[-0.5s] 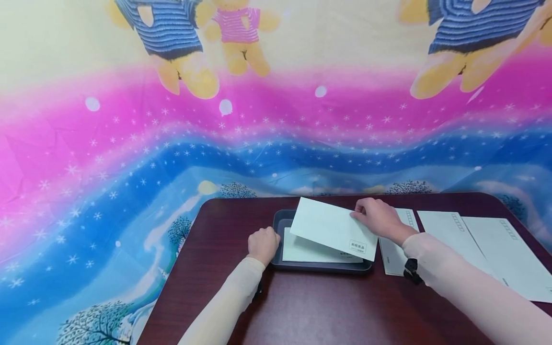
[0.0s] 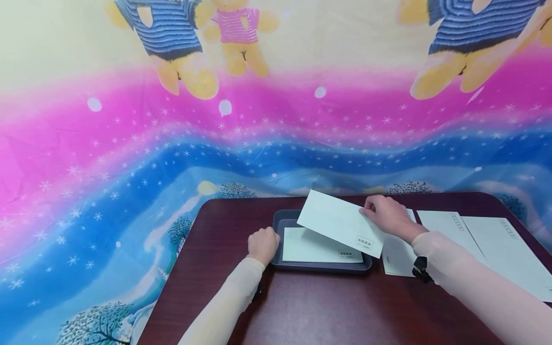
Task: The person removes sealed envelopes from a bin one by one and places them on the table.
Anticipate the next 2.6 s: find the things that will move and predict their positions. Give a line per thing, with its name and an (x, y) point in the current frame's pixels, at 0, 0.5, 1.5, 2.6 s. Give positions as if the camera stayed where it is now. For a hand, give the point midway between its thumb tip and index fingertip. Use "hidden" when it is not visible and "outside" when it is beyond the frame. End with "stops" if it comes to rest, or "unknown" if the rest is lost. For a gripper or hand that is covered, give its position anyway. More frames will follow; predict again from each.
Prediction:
pale green envelope: (343, 222) (355, 222) (379, 218) (413, 217)
right hand: (367, 213) (381, 214) (406, 213) (449, 219)

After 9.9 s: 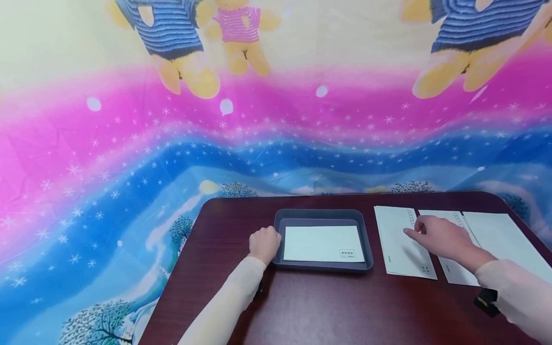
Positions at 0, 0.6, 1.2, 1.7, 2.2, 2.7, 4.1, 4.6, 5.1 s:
right hand: (414, 236) (398, 239) (375, 238) (361, 238) (351, 235) (344, 236) (339, 237) (338, 237) (345, 235)

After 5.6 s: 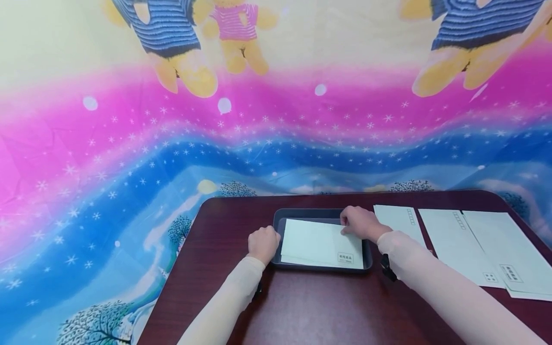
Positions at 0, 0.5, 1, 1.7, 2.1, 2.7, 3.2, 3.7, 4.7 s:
pale green envelope: (323, 243) (323, 242) (322, 240) (323, 239) (325, 238) (331, 235) (334, 234) (339, 229) (350, 217)
right hand: (346, 231) (347, 230) (347, 229) (346, 225) (348, 224) (354, 221) (358, 222) (364, 218) (377, 212)

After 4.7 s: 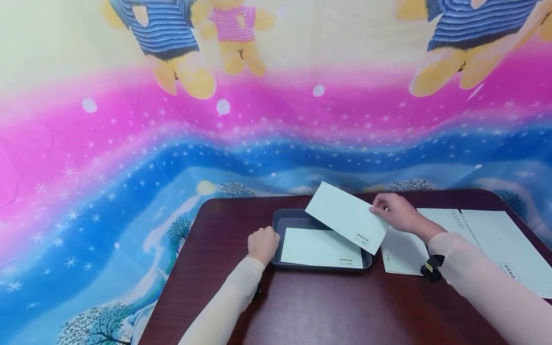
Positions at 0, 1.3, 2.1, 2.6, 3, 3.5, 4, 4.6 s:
pale green envelope: (348, 217) (371, 212) (391, 216) (398, 228) (401, 234) (404, 237) stops
right hand: (375, 211) (399, 212) (419, 221) (424, 236) (430, 243) (438, 252) (437, 258) (437, 261)

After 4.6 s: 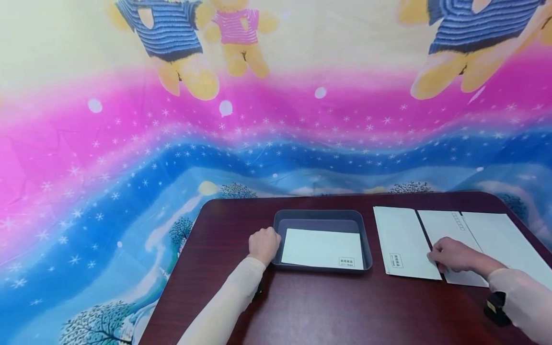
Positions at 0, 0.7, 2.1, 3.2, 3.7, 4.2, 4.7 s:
right hand: (438, 263) (437, 257) (391, 238) (360, 233) (352, 234) (348, 235) (342, 239)

